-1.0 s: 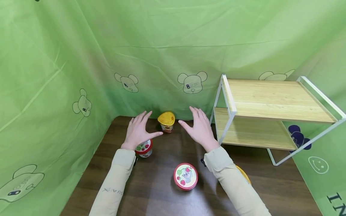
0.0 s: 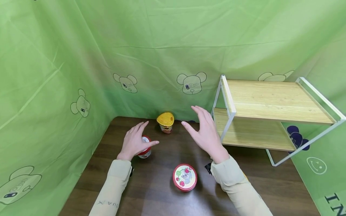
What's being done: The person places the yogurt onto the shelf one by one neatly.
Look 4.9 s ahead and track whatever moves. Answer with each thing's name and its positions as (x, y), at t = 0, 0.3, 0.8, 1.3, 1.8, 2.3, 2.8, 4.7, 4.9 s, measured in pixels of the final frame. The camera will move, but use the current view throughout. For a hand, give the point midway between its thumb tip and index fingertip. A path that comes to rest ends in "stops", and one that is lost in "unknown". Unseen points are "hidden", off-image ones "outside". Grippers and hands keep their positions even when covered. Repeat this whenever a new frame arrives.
left hand: (156, 132) (154, 135) (152, 137) (148, 137) (147, 140) (148, 143) (147, 144) stops
right hand: (191, 114) (195, 115) (201, 116) (214, 116) (238, 113) (275, 107) (303, 106) unknown

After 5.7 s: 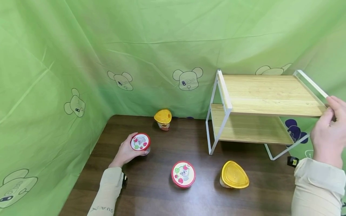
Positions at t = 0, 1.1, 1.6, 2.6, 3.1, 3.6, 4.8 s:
strawberry yogurt cup with red-rimmed lid: (141, 143) (146, 137) (147, 134) (152, 133) (155, 133) (160, 133) (177, 134)
left hand: (145, 143) (149, 134) (150, 131) (155, 131) (158, 131) (163, 132) (181, 133)
right hand: (337, 101) (331, 103) (331, 104) (331, 105) (331, 105) (330, 105) (328, 102)

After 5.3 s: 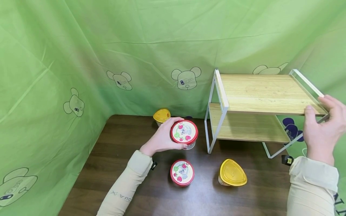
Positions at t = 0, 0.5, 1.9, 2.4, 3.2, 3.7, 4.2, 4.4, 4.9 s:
strawberry yogurt cup with red-rimmed lid: (184, 134) (192, 136) (219, 142) (227, 143) (239, 143) (245, 140) (251, 137) (254, 134) (257, 125)
left hand: (188, 133) (196, 135) (224, 143) (233, 144) (244, 143) (248, 139) (255, 136) (258, 134) (261, 124)

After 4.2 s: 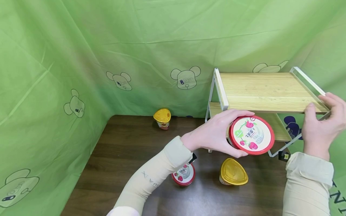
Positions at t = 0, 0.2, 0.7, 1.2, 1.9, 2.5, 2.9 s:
strawberry yogurt cup with red-rimmed lid: (251, 136) (254, 133) (257, 124) (257, 114) (257, 102) (257, 92) (257, 89)
left hand: (255, 135) (258, 133) (261, 123) (259, 112) (257, 100) (257, 90) (257, 85)

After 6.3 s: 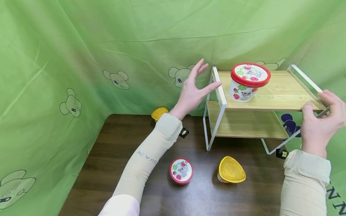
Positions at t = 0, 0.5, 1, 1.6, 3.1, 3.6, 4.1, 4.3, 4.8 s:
yogurt cup with triangular yellow lid: (159, 113) (159, 113) (159, 113) (159, 113) (159, 113) (162, 116) (162, 117) stops

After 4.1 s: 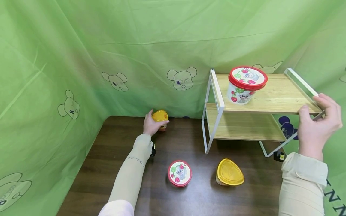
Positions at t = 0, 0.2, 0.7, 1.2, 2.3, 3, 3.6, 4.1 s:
yogurt cup with triangular yellow lid: (161, 119) (162, 121) (162, 121) (163, 122) (165, 118) (168, 115) (171, 115) (174, 115)
left hand: (163, 115) (164, 116) (164, 116) (166, 118) (168, 113) (170, 110) (173, 109) (177, 109)

